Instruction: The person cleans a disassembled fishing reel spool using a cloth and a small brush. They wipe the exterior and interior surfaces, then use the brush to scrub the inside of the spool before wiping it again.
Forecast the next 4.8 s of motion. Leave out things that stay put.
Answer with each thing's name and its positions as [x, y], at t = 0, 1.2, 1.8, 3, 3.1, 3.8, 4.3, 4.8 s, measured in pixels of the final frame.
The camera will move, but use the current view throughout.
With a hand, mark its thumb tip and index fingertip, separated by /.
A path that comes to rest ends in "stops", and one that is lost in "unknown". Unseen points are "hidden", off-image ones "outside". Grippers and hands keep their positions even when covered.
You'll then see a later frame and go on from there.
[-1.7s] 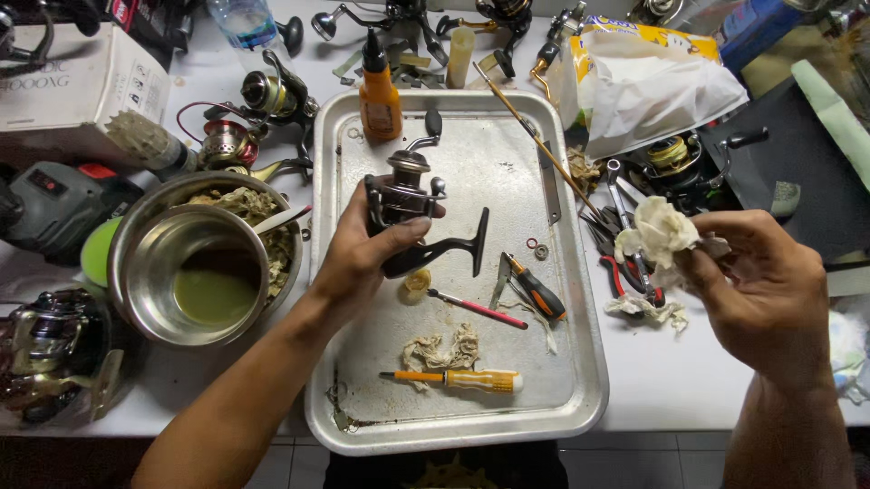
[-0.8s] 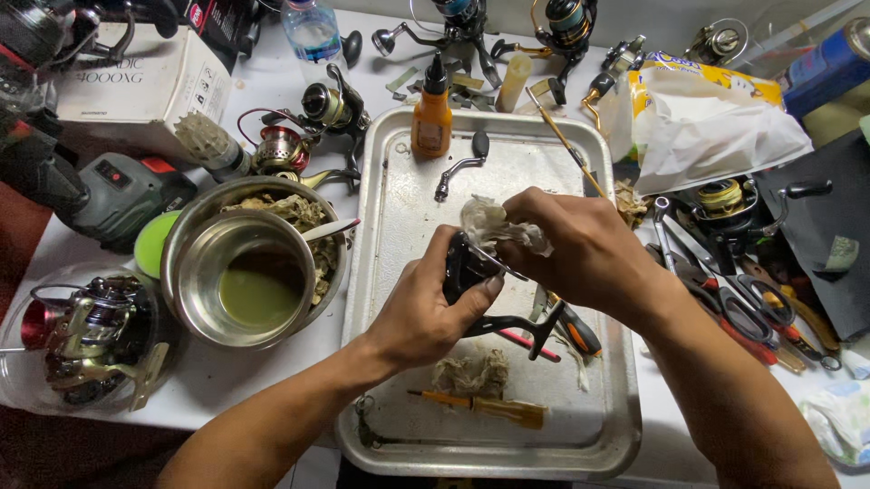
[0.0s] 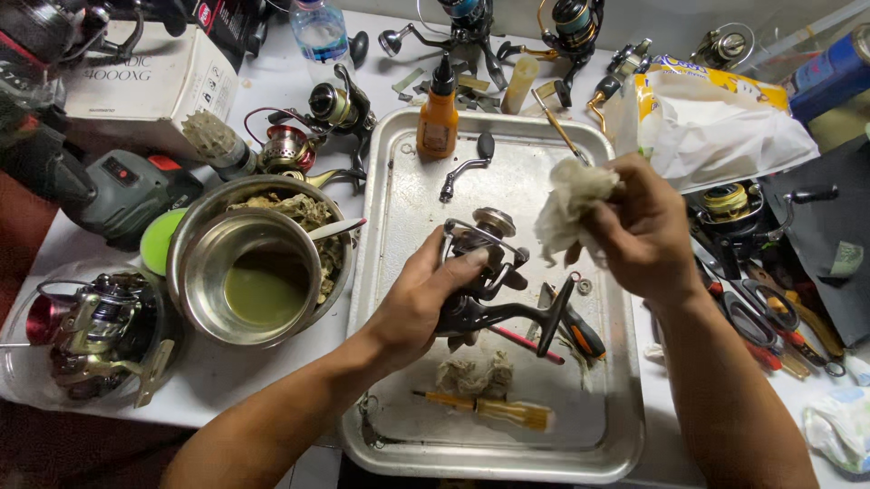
black spinning reel body: [468, 278] [446, 271] [450, 276] [471, 289] stops
metal reel spool: [491, 228] [469, 218] [477, 216] [517, 270] stops
black and red drag knob: [495, 217] [474, 205] [481, 204] [534, 266] [534, 268] stops
crumpled white wiping cloth: [574, 204] [576, 217] [588, 306] [599, 391] stops
left hand: [478, 253]/[485, 249] [453, 222]/[470, 230] [462, 233]/[480, 222] [499, 285]/[495, 265] [499, 290]/[493, 267] [501, 278]/[498, 275] [497, 274]/[493, 268] [496, 275]/[493, 266]
right hand: [584, 206]/[585, 185] [578, 224]/[583, 212] [606, 317]/[611, 312] [544, 281]/[522, 236] [551, 270]/[537, 238] [540, 284]/[534, 265] [548, 282]/[537, 270] [540, 282]/[533, 264]

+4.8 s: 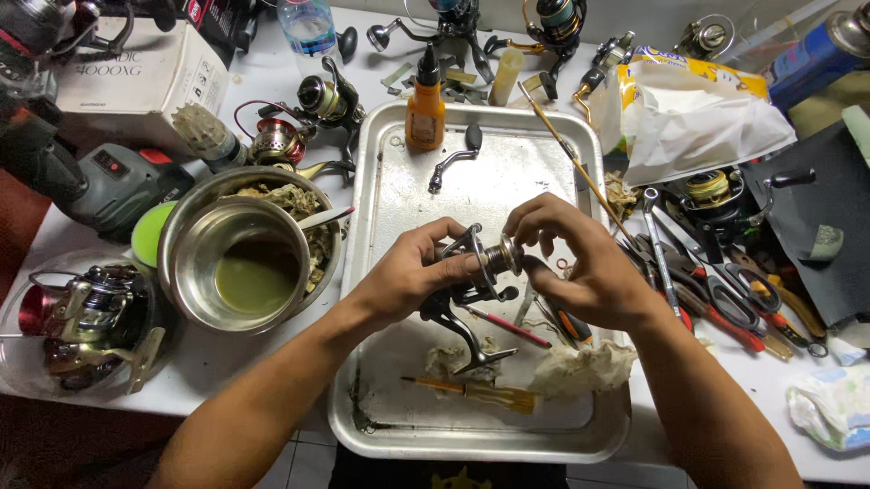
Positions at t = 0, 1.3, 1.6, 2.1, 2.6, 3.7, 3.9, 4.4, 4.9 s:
black spinning reel body: [457, 273] [459, 264] [459, 267] [456, 262] [456, 261] [456, 259] [458, 262] [454, 262] [447, 216]
metal reel spool: [502, 257] [503, 246] [506, 253] [506, 250] [503, 250] [504, 249] [507, 255] [522, 240] [551, 202]
black and red drag knob: [521, 254] [523, 242] [526, 248] [524, 247] [522, 246] [520, 244] [523, 251] [543, 230] hidden
left hand: [481, 258]/[479, 251] [485, 260]/[486, 240] [487, 260]/[492, 239] [478, 268]/[473, 241] [475, 267]/[471, 241] [484, 277]/[476, 235] [485, 279]/[480, 239] [488, 278]/[480, 231] [471, 233]/[445, 186]
right hand: [523, 264]/[516, 246] [520, 246]/[521, 242] [527, 248]/[526, 249] [537, 245]/[530, 231] [540, 235]/[536, 231] [524, 252]/[527, 250] [524, 254]/[520, 240] [533, 243]/[519, 211] [568, 173]/[542, 189]

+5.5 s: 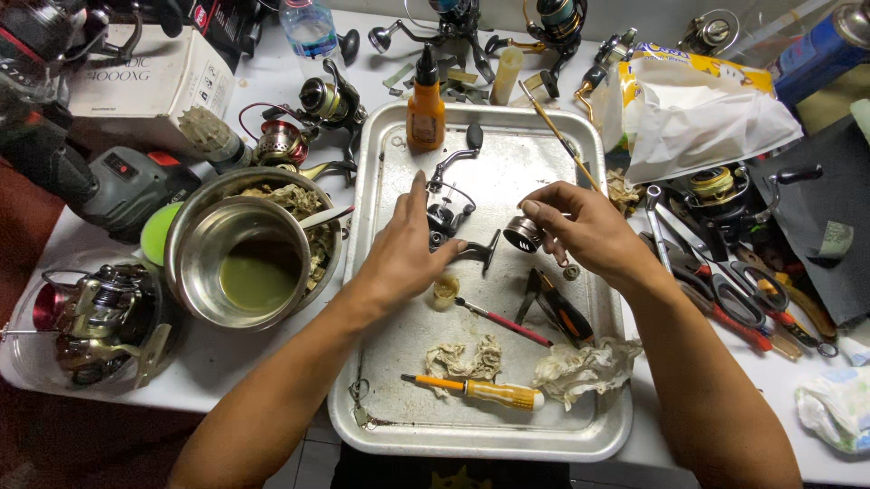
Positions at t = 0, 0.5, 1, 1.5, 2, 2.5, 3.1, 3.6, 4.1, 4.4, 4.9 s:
metal reel spool: [525, 232] [522, 228] [501, 258] [463, 216] [462, 225] [470, 237] [466, 229] [471, 235] [487, 262] [493, 269] [494, 277]
black and red drag knob: hidden hidden hidden [517, 217] [505, 209] [494, 202] [490, 165] stops
small gray sandpaper strip: [533, 283] [533, 283] [533, 283] [533, 283] [533, 283] [533, 283] [533, 283] [521, 303] [499, 232] [501, 233] [502, 244]
left hand: [458, 241]/[418, 174] [488, 261]/[475, 185] [503, 280]/[505, 233] [470, 242]/[461, 189] [474, 255]/[464, 196] [477, 266]/[473, 206] [470, 258]/[467, 200] [476, 264]/[470, 204] [488, 282]/[488, 237] [492, 288]/[499, 260] [494, 285]/[506, 264]
right hand: [526, 206]/[524, 205] [527, 197]/[511, 210] [508, 207]/[486, 240] [520, 210]/[509, 207] [486, 230]/[494, 214] [495, 212]/[495, 173] [522, 243]/[516, 242] [545, 306]/[535, 291] [512, 248]/[518, 241] [513, 251]/[506, 263] [517, 265]/[505, 265]

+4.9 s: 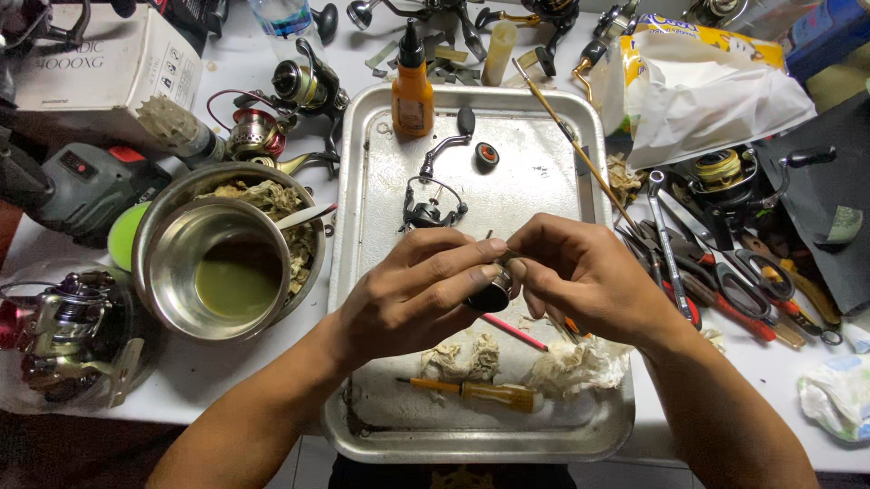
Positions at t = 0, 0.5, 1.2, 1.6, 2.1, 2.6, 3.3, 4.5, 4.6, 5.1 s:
metal reel spool: [492, 287] [494, 290] [490, 283] [490, 284] [485, 264] stops
small gray sandpaper strip: [500, 249] [497, 246] [495, 244] [495, 245] hidden hidden hidden [489, 229] [492, 230] [494, 234]
left hand: [491, 294]/[505, 274] [491, 294]/[508, 282] [485, 296]/[504, 281] [482, 295]/[502, 277] [482, 278]/[495, 241] [490, 277]/[492, 242] [488, 273]/[490, 240] stops
right hand: [516, 268]/[503, 267] [515, 266]/[505, 273] [513, 259]/[509, 275] [518, 261]/[517, 275] [510, 246]/[506, 261] [505, 245]/[502, 263] [508, 243]/[505, 259] [500, 232]/[505, 254] [505, 233]/[507, 254] [507, 236]/[508, 253]

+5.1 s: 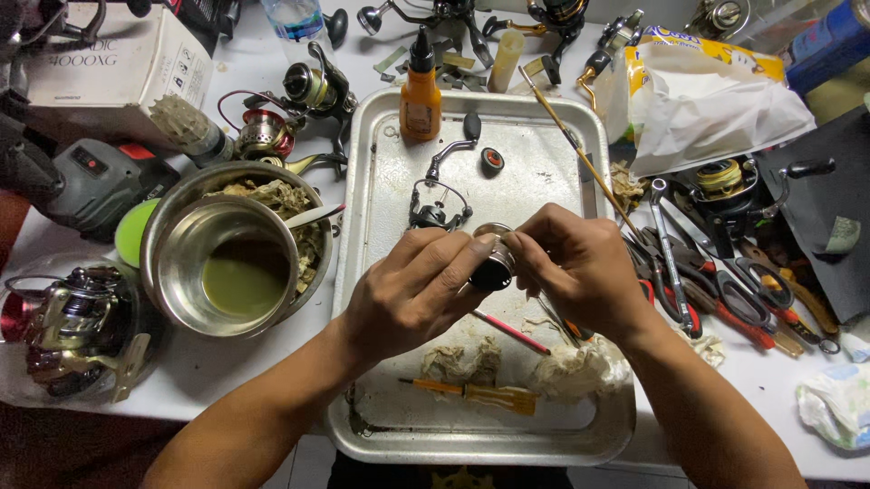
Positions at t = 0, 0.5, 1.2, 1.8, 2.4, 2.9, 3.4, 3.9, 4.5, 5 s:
metal reel spool: [492, 264] [498, 275] [480, 252] [493, 261] [500, 276] [502, 279] [502, 281] [500, 274] [500, 272] [483, 257]
left hand: [496, 269]/[497, 239] [499, 277]/[503, 249] [491, 271]/[475, 224] [492, 280]/[486, 242] [489, 284]/[500, 255] [491, 283]/[503, 257] [489, 288]/[504, 255] [492, 286]/[498, 253] [491, 290]/[499, 254] [482, 273]/[477, 234]
right hand: [513, 239]/[514, 256] [520, 240]/[520, 255] [548, 232]/[540, 223] [531, 253]/[539, 239] [518, 252]/[523, 257] [518, 249]/[526, 258] [510, 245]/[531, 261] [518, 253]/[523, 260] [518, 252]/[523, 260] [540, 236]/[533, 240]

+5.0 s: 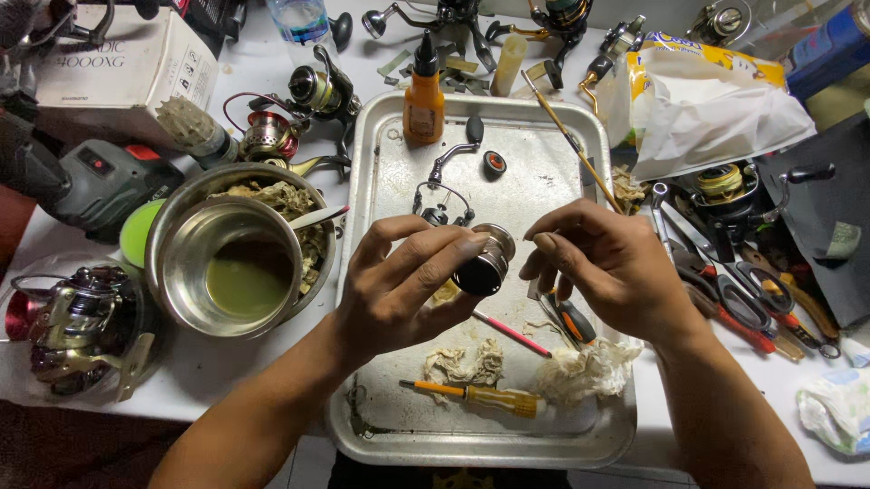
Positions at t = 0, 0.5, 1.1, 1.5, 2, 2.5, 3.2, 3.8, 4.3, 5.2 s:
metal reel spool: [484, 261] [503, 282] [491, 266] [504, 300] [368, 241] [328, 218] [442, 234] [432, 227] [447, 226] [462, 246]
small gray sandpaper strip: [507, 244] [505, 244] [539, 253] [564, 259] [596, 268] [596, 268] [596, 268] hidden hidden hidden
left hand: [482, 276]/[478, 238] [491, 290]/[505, 264] [486, 279]/[489, 244] [498, 319]/[512, 270] [399, 297]/[349, 203] [342, 237]/[310, 188] [453, 272]/[435, 203] [447, 255]/[432, 198] [459, 256]/[446, 200] [463, 276]/[461, 219]
right hand: [540, 240]/[533, 244] [517, 255]/[531, 243] [529, 258]/[514, 253] [528, 268]/[524, 245] [418, 246]/[365, 218] [440, 293]/[358, 230] [541, 288]/[530, 194] [517, 279]/[470, 234] [511, 328]/[486, 279] [491, 284]/[508, 247]

